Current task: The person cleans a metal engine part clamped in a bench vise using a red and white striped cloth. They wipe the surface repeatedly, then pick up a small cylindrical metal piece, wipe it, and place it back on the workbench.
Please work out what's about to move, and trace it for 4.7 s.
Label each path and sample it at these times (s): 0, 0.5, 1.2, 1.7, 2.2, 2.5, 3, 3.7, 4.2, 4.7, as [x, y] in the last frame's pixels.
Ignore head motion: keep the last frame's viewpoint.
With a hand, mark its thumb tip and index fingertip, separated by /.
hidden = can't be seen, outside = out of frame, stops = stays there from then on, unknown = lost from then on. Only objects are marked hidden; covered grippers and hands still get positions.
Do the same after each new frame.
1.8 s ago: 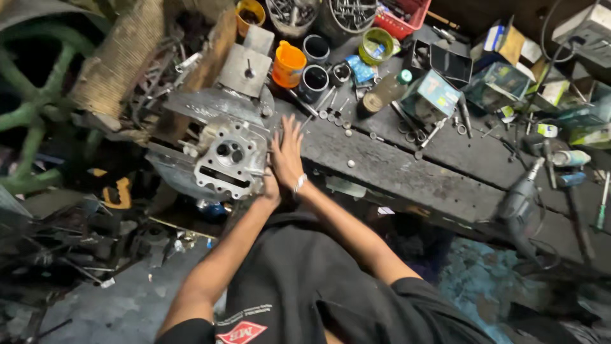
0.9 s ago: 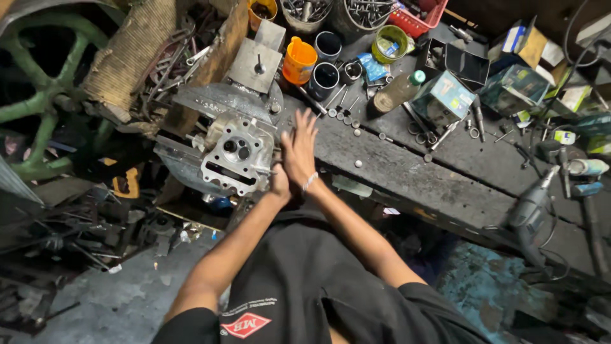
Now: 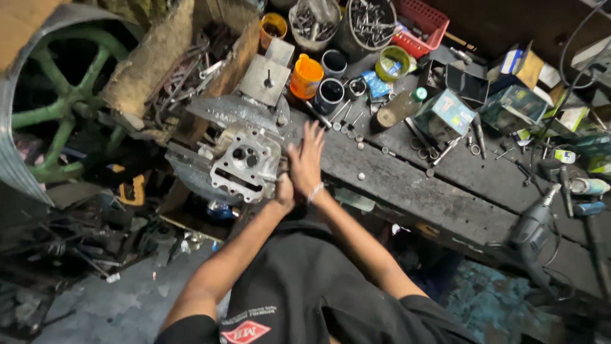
left hand: [286, 158]/[305, 145] [288, 165]/[307, 156] [283, 148]/[302, 136] [276, 146]/[298, 130] [282, 154]/[299, 141] [279, 158]/[297, 154] [281, 154]/[303, 153] [283, 169]/[302, 163] [286, 168]/[304, 162] [281, 170]/[294, 159]
right hand: [288, 145]/[308, 121] [294, 138]/[313, 117] [288, 164]/[298, 136] [284, 166]/[292, 142] [288, 158]/[299, 136] [286, 161]/[298, 137] [287, 165]/[297, 140] [296, 134]/[313, 116] stops

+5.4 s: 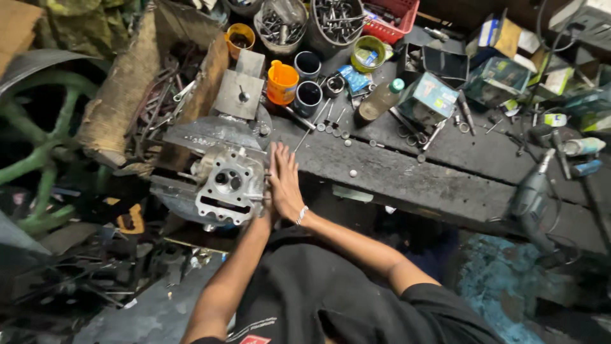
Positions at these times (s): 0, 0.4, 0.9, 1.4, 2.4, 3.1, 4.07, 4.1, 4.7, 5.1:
thin dark rubber tube: hidden hidden hidden hidden hidden [275, 191] [278, 200] [278, 199] [282, 202] [284, 202]
left hand: [263, 175]/[276, 152] [265, 169]/[284, 154] [261, 163]/[276, 150] [263, 170]/[276, 158] [274, 184]/[283, 174] [282, 184]/[284, 173] [279, 194]/[274, 179] [277, 193]/[273, 178] [277, 180]/[289, 177] [268, 185]/[278, 177]
right hand: [269, 172]/[279, 147] [269, 173]/[275, 147] [269, 168]/[275, 141] [271, 157]/[278, 132] [279, 137]/[291, 116] [283, 197]/[281, 194] [283, 203]/[282, 211] [284, 200]/[284, 208] [284, 206]/[287, 211] [288, 198]/[281, 202]

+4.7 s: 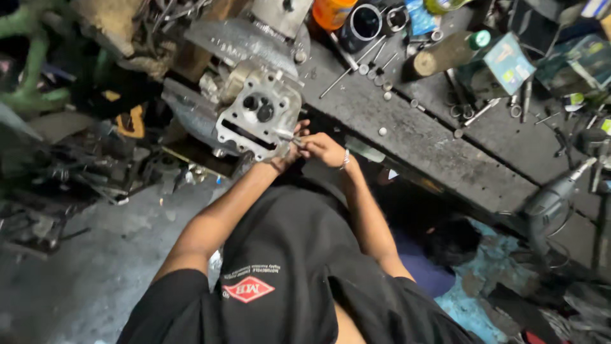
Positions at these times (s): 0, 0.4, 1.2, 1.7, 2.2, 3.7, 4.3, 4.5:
thin dark rubber tube: [299, 142] [301, 143] [299, 139] [299, 135] [292, 146] [297, 118] hidden hidden
left hand: [299, 117]/[312, 117] [289, 119]/[301, 114] [300, 129]/[315, 126] [297, 119]/[303, 114] [296, 127]/[301, 122] [294, 115]/[308, 105] [295, 105]/[302, 89] [292, 108]/[297, 96]
right hand: [302, 147]/[302, 153] [307, 139]/[298, 141] [309, 147]/[309, 154] [307, 141]/[309, 151] [296, 150]/[299, 161] [314, 65]/[340, 41] [297, 99]/[306, 66] [290, 73]/[320, 41]

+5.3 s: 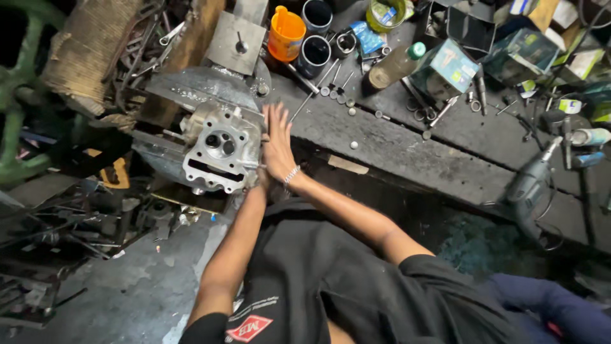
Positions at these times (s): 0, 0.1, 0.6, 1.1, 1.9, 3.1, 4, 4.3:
thin dark rubber tube: hidden hidden [266, 156] [256, 156] [256, 147] [250, 128] [266, 128] [271, 123]
dark steel engine valve: [228, 147] [227, 147] [212, 139] stops
left hand: [260, 127]/[273, 115] [263, 148]/[274, 136] [266, 167]/[265, 172] [257, 169]/[246, 174] [257, 169]/[244, 175] [253, 183]/[251, 184] [236, 185]/[239, 183] [242, 149]/[252, 141]
right hand: [258, 131]/[270, 99] [259, 103]/[282, 77] [276, 156]/[273, 159] [273, 161]/[275, 162] [272, 152]/[279, 156] [263, 141]/[262, 147] [259, 137]/[249, 125] [269, 125]/[264, 115]

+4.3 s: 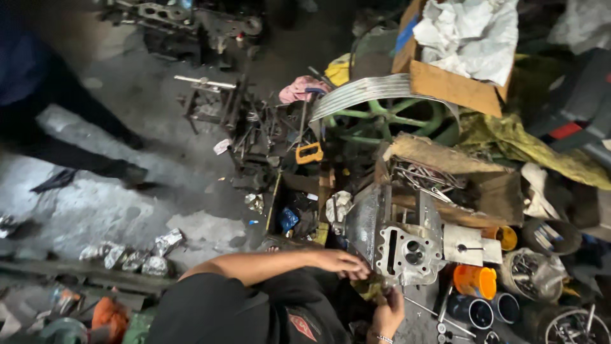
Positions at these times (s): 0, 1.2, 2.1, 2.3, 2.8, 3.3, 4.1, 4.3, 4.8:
thin dark rubber tube: [384, 290] hidden hidden hidden hidden hidden [372, 305] [333, 302] hidden
dark steel engine valve: [412, 258] [413, 267] [408, 267] [414, 268] [407, 268] [406, 267] [394, 272] stops
left hand: [362, 268]/[367, 274] [402, 280]/[412, 283] [386, 284]/[384, 289] [387, 287]/[398, 282] [388, 287]/[397, 287] [396, 310]/[414, 297] [324, 285]/[325, 289] [330, 275]/[333, 285] [323, 277]/[323, 288]
right hand: [382, 288]/[389, 281] [407, 286]/[421, 285] [412, 274]/[439, 284] [437, 286]/[466, 289] [422, 284]/[449, 291] [407, 285]/[427, 288] [359, 320]/[371, 330] [335, 305]/[341, 308] outside

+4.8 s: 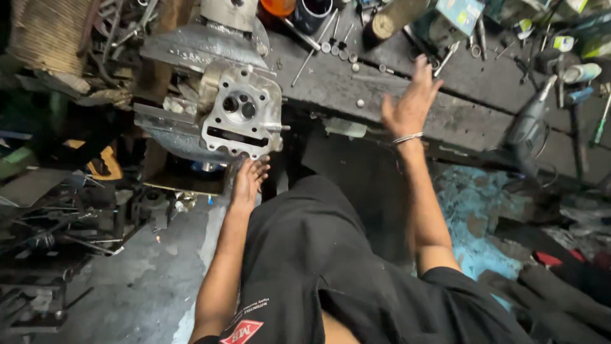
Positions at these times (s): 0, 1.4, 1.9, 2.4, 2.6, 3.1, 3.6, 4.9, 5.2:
dark steel engine valve: [247, 110] hidden hidden [217, 105] [229, 138] [253, 210] [287, 223] [432, 205] [451, 209]
left hand: [250, 157]/[262, 156] [230, 127]/[230, 100] [225, 124]/[222, 99] [222, 123]/[219, 101] [220, 136]/[222, 113] [239, 223]/[236, 200] [280, 226]/[281, 209] [437, 205]/[437, 189] [457, 212]/[453, 195]
right hand: [387, 96]/[417, 67] [287, 137]/[256, 99] [284, 128]/[253, 97] [299, 127]/[255, 91] [299, 134]/[255, 98] [303, 126]/[268, 96] [275, 166]/[269, 141] [406, 141]/[398, 130] [395, 148]/[385, 142]

